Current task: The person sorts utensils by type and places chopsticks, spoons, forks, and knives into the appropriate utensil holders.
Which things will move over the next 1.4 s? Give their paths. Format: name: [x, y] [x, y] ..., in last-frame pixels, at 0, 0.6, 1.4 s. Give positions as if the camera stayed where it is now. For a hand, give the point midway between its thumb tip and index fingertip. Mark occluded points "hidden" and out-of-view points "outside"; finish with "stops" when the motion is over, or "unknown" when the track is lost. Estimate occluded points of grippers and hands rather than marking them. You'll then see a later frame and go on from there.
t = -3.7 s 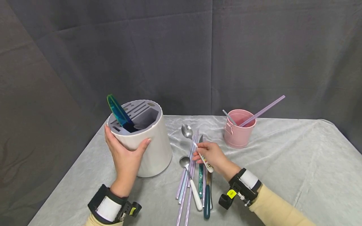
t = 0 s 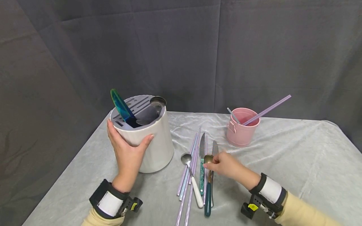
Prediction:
right hand: [209, 165] [211, 174] unknown

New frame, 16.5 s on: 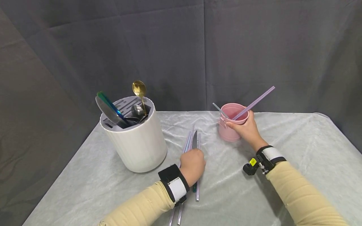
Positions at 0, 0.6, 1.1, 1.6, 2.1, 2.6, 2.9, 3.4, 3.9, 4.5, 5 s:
lilac chopstick: [199, 168] [200, 167] [202, 140] [202, 100] [211, 97] [226, 109] [220, 111] stops
lilac chopstick: hidden hidden hidden hidden hidden hidden hidden [180, 167] [181, 163] [179, 164] [187, 130]
left hand: [199, 158] [199, 160] [200, 142] [206, 106] [216, 101] [225, 114] [214, 122] [186, 148] [184, 157] [181, 156] [189, 135]

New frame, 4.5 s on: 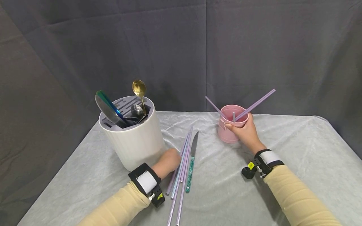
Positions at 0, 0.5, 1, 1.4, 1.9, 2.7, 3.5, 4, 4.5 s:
lilac chopstick: [178, 164] [187, 131] [195, 101] [215, 96] [213, 94] [224, 113] [220, 112] stops
left hand: [180, 157] [188, 135] [203, 107] [218, 102] [217, 99] [226, 115] [190, 146] [186, 159] [186, 158]

